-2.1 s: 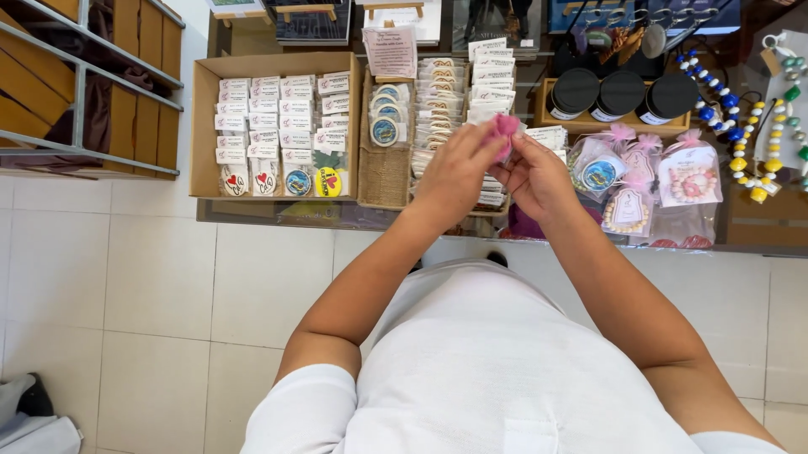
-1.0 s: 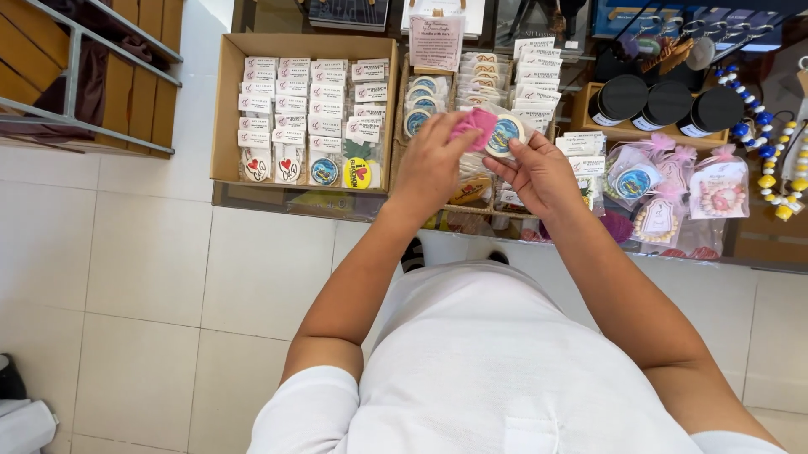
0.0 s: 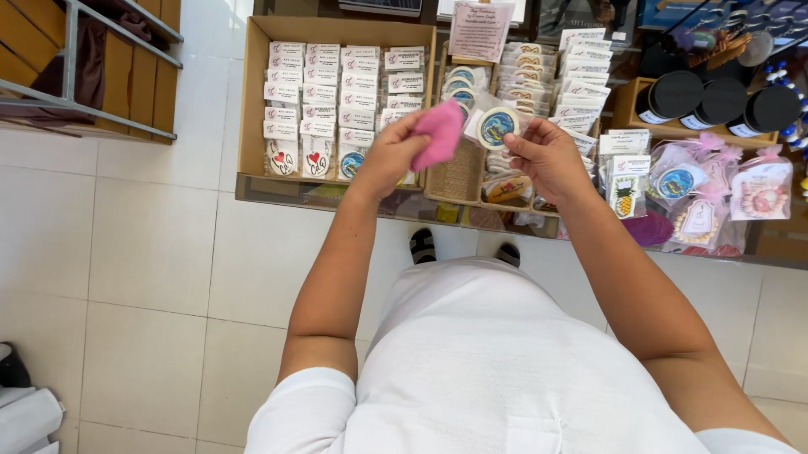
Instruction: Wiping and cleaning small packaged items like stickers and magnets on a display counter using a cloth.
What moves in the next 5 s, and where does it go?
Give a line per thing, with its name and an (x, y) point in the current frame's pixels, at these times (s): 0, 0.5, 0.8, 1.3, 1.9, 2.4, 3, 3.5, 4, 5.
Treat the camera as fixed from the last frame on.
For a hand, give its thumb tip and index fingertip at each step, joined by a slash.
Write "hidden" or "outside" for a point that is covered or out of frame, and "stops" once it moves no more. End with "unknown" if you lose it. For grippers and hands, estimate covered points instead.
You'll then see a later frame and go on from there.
pink cloth: (438, 132) (405, 118) (402, 116) (410, 121) (414, 123) (422, 128) (426, 132) (424, 133) (431, 135) (433, 135)
round blue sticker in clear packet: (497, 127) (463, 132) (459, 132) (462, 133) (463, 133) (470, 128) (475, 124) (483, 108) (480, 114) (479, 106)
left hand: (428, 138)/(437, 113) (395, 125)/(401, 96) (391, 126)/(398, 96) (400, 130)/(408, 100) (404, 132)/(413, 102) (412, 137)/(421, 108) (415, 139)/(422, 110) (414, 141)/(423, 112) (423, 143)/(432, 114) (424, 143)/(433, 114)
right hand: (512, 135)/(517, 129) (470, 139)/(481, 133) (465, 138)/(476, 131) (469, 136)/(485, 126) (461, 163)/(459, 150) (460, 163)/(469, 142) (463, 158)/(475, 135) (464, 147)/(473, 120) (468, 150)/(488, 124) (468, 141)/(482, 119)

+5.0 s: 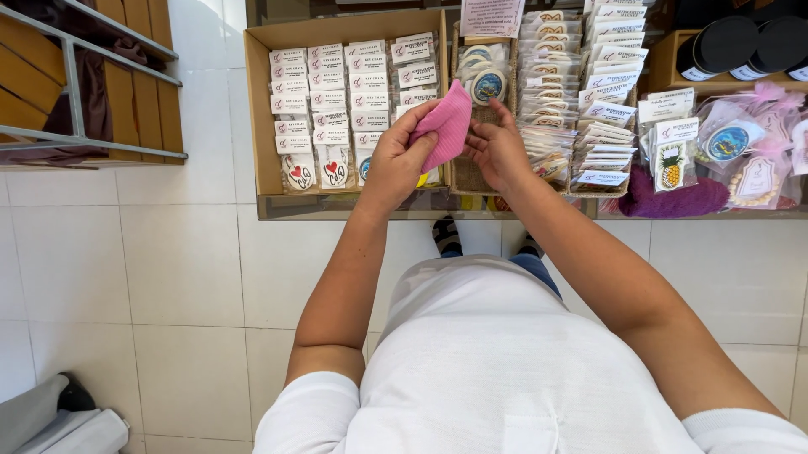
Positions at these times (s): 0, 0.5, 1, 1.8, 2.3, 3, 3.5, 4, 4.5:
pink cloth: (444, 126) (436, 129) (435, 130) (436, 134) (456, 128) (591, 143) (651, 149) (664, 157) (665, 135)
round blue sticker in clear packet: (487, 87) (490, 81) (486, 76) (483, 84) (487, 88) (455, 87) stops
round blue sticker in clear packet: (727, 143) (727, 143) (727, 143) (727, 143) (727, 143) (727, 143) (727, 143) (741, 136) (779, 145)
left hand: (435, 136)/(442, 104) (426, 141)/(433, 110) (425, 140)/(432, 108) (426, 145)/(433, 115) (446, 138)/(452, 106) (589, 136)/(593, 119) (657, 155)/(655, 133) (672, 156)/(669, 133) (680, 151)/(666, 110)
right hand: (479, 126)/(490, 100) (476, 110)/(489, 80) (479, 112)/(484, 84) (473, 126)/(479, 86) (474, 124)/(487, 84) (669, 124)/(670, 112) (706, 134)/(719, 122) (713, 136)/(716, 133) (750, 117)/(723, 119)

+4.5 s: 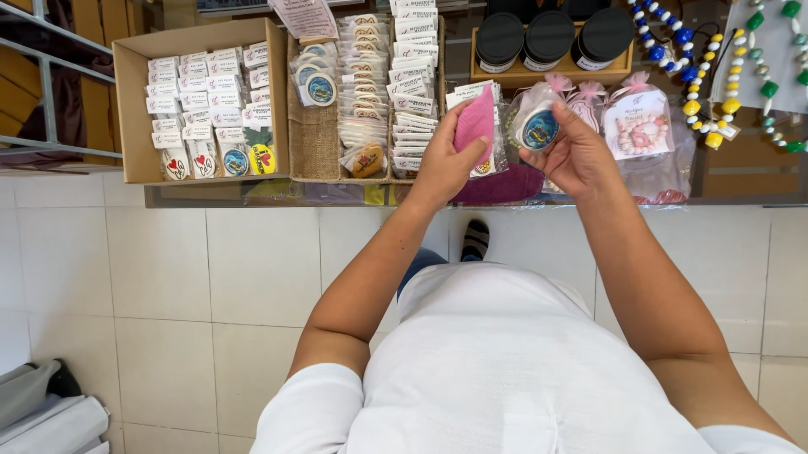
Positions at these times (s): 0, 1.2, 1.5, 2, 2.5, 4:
pink cloth: (476, 125) (476, 138) (421, 99) (395, 162) (271, 107) (242, 104)
round blue sticker in clear packet: (539, 129) (487, 138) (458, 149) (391, 131) (313, 95) (299, 95)
left hand: (486, 139)/(477, 101) (448, 159)/(472, 133) (398, 127)/(416, 90) (392, 153)/(405, 127) (266, 117)/(266, 89) (234, 113)/(237, 85)
right hand: (560, 104)/(544, 107) (500, 139)/(492, 131) (473, 146)/(465, 137) (424, 131)/(427, 121) (355, 97)/(357, 89) (328, 103)/(329, 88)

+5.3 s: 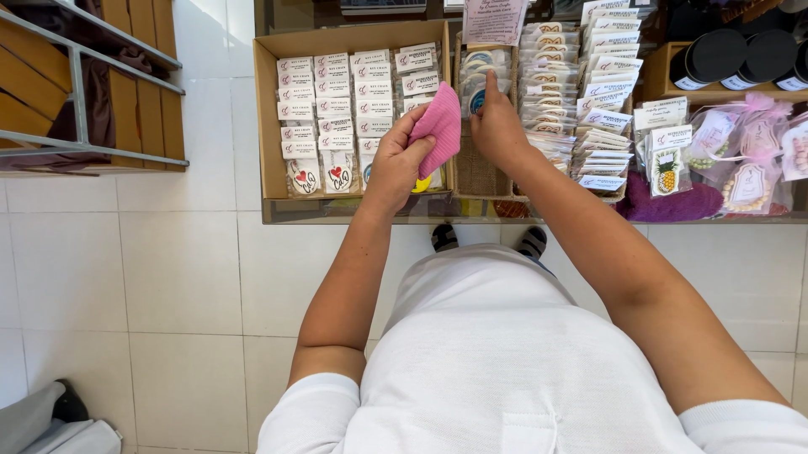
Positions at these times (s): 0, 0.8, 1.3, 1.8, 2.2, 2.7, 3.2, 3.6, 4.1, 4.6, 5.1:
pink cloth: (438, 127) (464, 127) (577, 152) (623, 166) (610, 178) (618, 185) (613, 179) (625, 177) (654, 138) (611, 137) (617, 155)
pineapple magnet packet with white header: (668, 168) (668, 168) (668, 168) (668, 168) (668, 168) (668, 168) (670, 164) (693, 156) (686, 171) (643, 172) (638, 158)
left hand: (432, 138)/(434, 107) (459, 129)/(460, 103) (577, 133)/(576, 105) (631, 161)/(636, 145) (621, 181)/(616, 163) (628, 174)/(620, 169) (603, 161)/(606, 148) (636, 182)/(610, 149) (634, 167)/(661, 130) (588, 167)/(610, 124) (595, 181)/(620, 150)
right hand: (475, 118)/(495, 70) (487, 125)/(489, 86) (675, 126)/(667, 111) (657, 163)/(654, 152) (651, 153)/(651, 148) (645, 149)/(652, 144) (649, 148)/(651, 148) (675, 134)/(674, 134) (652, 155)/(642, 140) (625, 159)/(610, 148) (612, 155)/(594, 138)

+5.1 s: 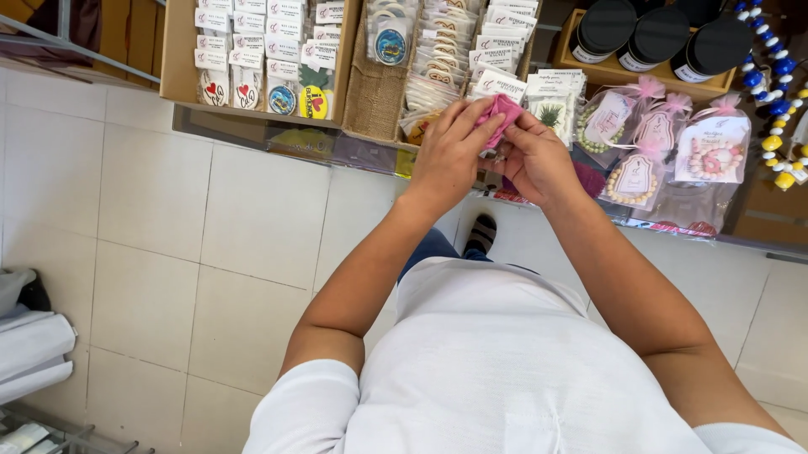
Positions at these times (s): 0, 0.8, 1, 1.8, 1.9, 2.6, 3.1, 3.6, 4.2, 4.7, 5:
pink cloth: (500, 119) (417, 100) (400, 80) (319, 35) (319, 42) (319, 59) (327, 59) (345, 62) (400, 75) (476, 96) (491, 114)
pineapple magnet packet with white header: (490, 113) (425, 66) (420, 67) (410, 61) (410, 64) (405, 59) (404, 50) (411, 47) (391, 37) stops
left hand: (479, 145)/(501, 113) (401, 130)/(419, 104) (381, 99)/(397, 71) (311, 49)/(314, 8) (309, 55)/(313, 17) (308, 71)/(317, 39) (316, 74)/(325, 40) (331, 78)/(342, 43) (388, 83)/(395, 43) (463, 82)/(472, 62) (483, 103)/(487, 80)
right hand: (508, 122)/(493, 103) (445, 61)/(412, 62) (443, 67)/(417, 66) (432, 59)/(445, 45) (428, 66)/(447, 46) (423, 69)/(439, 32) (418, 70)/(437, 25) (406, 92)/(423, 53) (436, 90)/(431, 73) (542, 129)/(585, 105) (541, 135)/(576, 110)

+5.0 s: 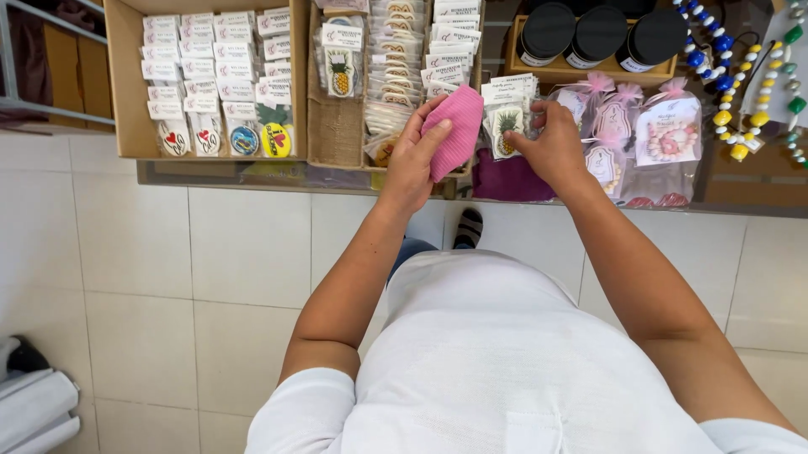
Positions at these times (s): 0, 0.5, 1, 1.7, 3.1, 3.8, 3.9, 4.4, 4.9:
pink cloth: (454, 130) (460, 147) (476, 151) (514, 146) (394, 116) (321, 103) (305, 89) (280, 82) (285, 85)
pineapple sticker in clear packet: (506, 134) (515, 137) (542, 136) (518, 156) (402, 129) (319, 110) (323, 98) (330, 87) (328, 84)
left hand: (445, 122)/(446, 97) (451, 140)/(448, 116) (477, 157)/(467, 124) (486, 163)/(505, 135) (391, 125)/(392, 93) (309, 106)/(315, 77) (291, 93)/(295, 65) (268, 85)/(270, 57) (273, 88)/(276, 62)
right hand: (507, 139)/(536, 111) (525, 117)/(530, 116) (553, 112)/(548, 105) (529, 136)/(517, 120) (437, 111)/(438, 97) (379, 101)/(383, 92) (383, 93)/(389, 83) (380, 87)/(387, 76) (375, 85)/(381, 73)

